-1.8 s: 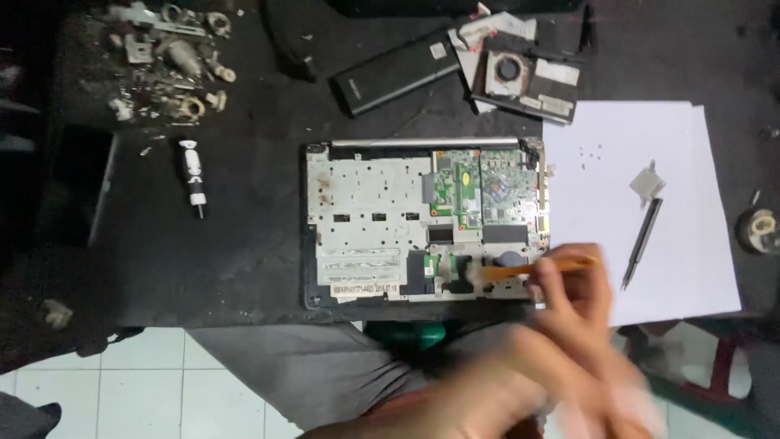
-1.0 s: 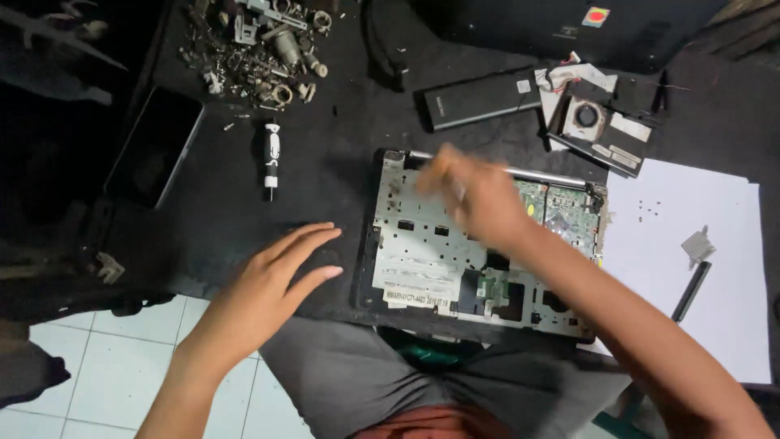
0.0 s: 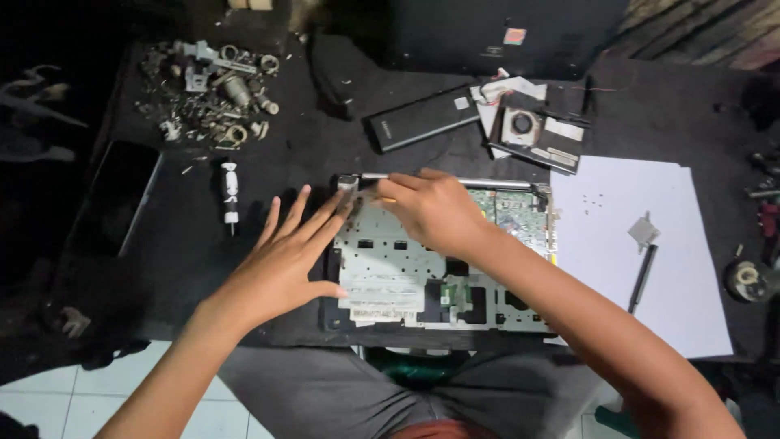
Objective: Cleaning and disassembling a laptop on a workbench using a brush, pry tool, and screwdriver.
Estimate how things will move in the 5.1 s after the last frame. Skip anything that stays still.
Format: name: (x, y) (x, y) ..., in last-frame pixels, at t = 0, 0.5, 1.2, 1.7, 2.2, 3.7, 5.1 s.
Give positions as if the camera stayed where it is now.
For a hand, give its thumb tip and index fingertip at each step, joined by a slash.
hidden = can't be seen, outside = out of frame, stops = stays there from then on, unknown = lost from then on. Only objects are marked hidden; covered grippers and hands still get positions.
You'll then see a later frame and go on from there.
small orange-handled brush: (381, 199) (416, 219) (522, 345) (521, 350) (490, 331) (478, 241) (369, 195)
left hand: (345, 296)/(347, 212) (348, 300)/(349, 217) (342, 299)/(354, 213) (341, 299)/(357, 211) (347, 296)/(363, 206) (346, 299)/(354, 216) (345, 298)/(356, 212)
right hand: (379, 201)/(383, 199) (419, 217)/(412, 228) (531, 348)/(515, 353) (523, 362)/(511, 363) (488, 338)/(478, 342) (472, 242)/(468, 248) (373, 194)/(379, 197)

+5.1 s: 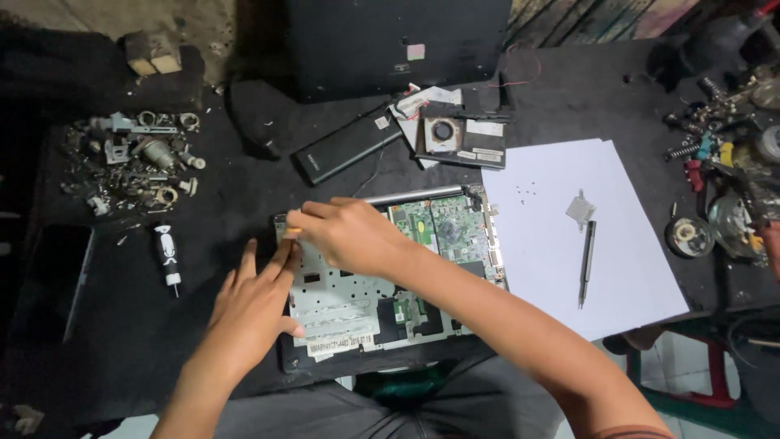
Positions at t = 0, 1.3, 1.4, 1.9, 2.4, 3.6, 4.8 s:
small orange-handled brush: (294, 232) (529, 325) (496, 335) (487, 310) (447, 299) (398, 337) (463, 315)
right hand: (298, 230)/(304, 232) (533, 322)/(527, 332) (496, 328)/(493, 342) (489, 307)/(483, 322) (459, 300)/(462, 305) (387, 342)/(404, 352) (467, 319)/(462, 313)

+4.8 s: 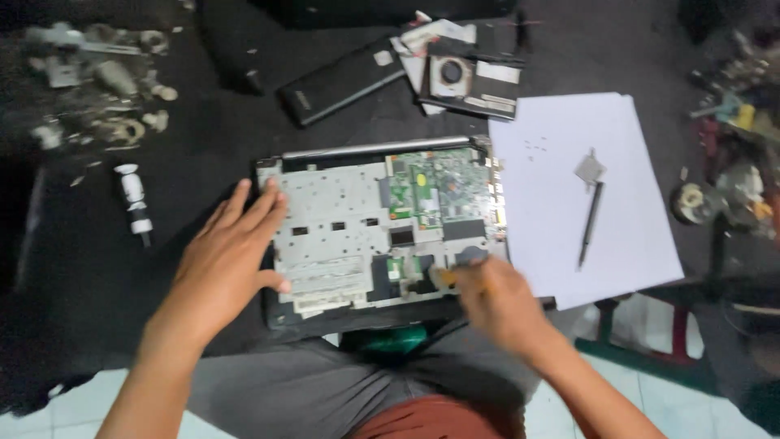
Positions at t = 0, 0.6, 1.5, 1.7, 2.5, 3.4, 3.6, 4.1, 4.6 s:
small orange-handled brush: (458, 278) (461, 301) (465, 313) (496, 268) (502, 260) (451, 285) (452, 267) (473, 254) (435, 295)
left hand: (285, 295)/(284, 204) (384, 271)/(373, 208) (385, 261)/(374, 207) (385, 261)/(374, 207) (384, 261)/(372, 209) stops
right hand: (462, 282)/(458, 276) (462, 300)/(466, 310) (469, 312)/(473, 326) (501, 265)/(502, 278) (509, 265)/(515, 271) (451, 277)/(455, 292) (456, 264)/(455, 272) (481, 246)/(471, 258) (411, 296)/(427, 293)

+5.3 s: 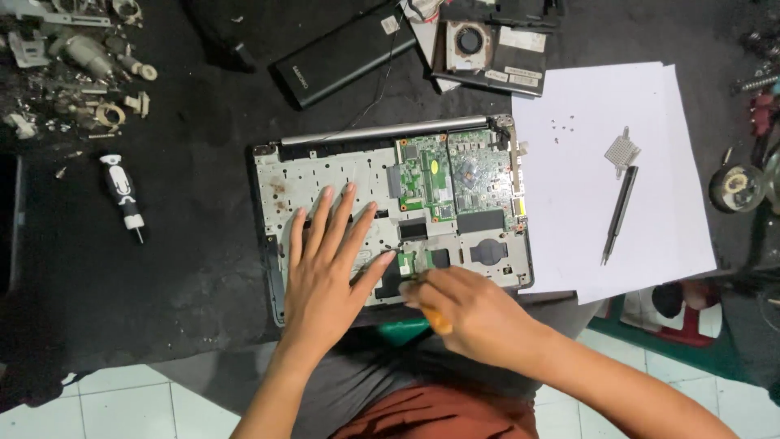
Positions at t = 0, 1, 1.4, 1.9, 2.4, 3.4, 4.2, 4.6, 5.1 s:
small orange-handled brush: (430, 312) (444, 315) (515, 310) (486, 318) (466, 351) (438, 311) (466, 238) (468, 243) (468, 262)
left hand: (391, 258)/(376, 201) (388, 259)/(375, 206) (442, 363)/(420, 288) (454, 369)/(430, 349) (451, 351)/(431, 354) (413, 312)/(419, 289) (356, 246)/(355, 238) stops
right hand: (424, 308)/(410, 299) (415, 331)/(403, 325) (493, 315)/(474, 305) (491, 331)/(488, 307) (448, 362)/(454, 339) (427, 311)/(434, 299) (421, 255)/(424, 257) (430, 257)/(431, 255) (434, 278)/(429, 282)

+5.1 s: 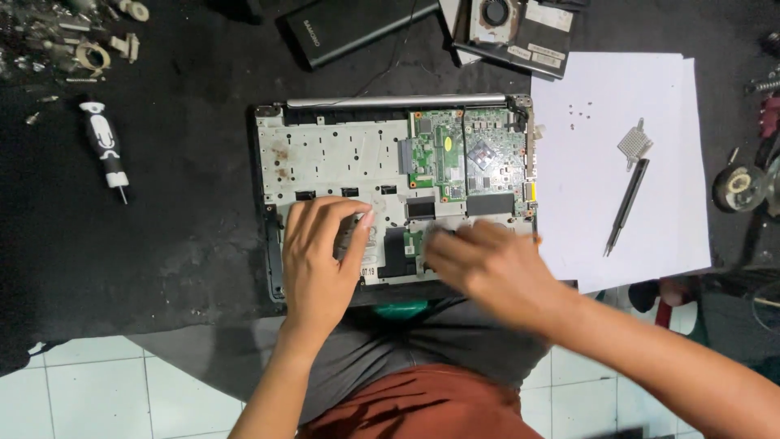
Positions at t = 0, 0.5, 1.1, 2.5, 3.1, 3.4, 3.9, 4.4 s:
small orange-handled brush: (480, 243) (480, 244) (480, 235) (485, 215) (482, 228) (482, 242) (473, 345) (495, 317)
right hand: (444, 258)/(438, 262) (448, 260)/(442, 267) (448, 248)/(440, 257) (446, 230)/(438, 236) (444, 239)/(436, 246) (442, 252)/(438, 260) (466, 341)/(460, 349) (492, 302)/(495, 331)

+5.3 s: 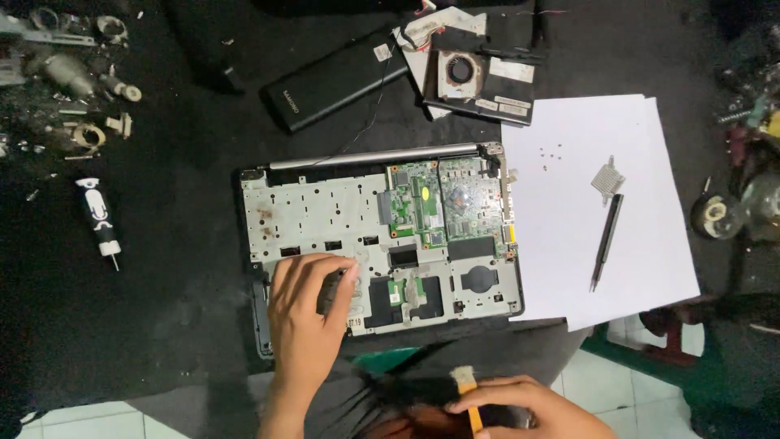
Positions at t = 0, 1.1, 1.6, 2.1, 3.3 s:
small orange-handled brush: (472, 405) (517, 382) (517, 381) (513, 405) (279, 358)
left hand: (354, 276)/(352, 266) (463, 243)/(445, 244) (442, 248)/(427, 250) (269, 318)/(272, 315) (237, 384)/(236, 377)
right hand: (470, 432)/(443, 408) (508, 367)/(503, 358) (506, 363)/(502, 359) (492, 388)/(483, 367) (289, 356)/(271, 382)

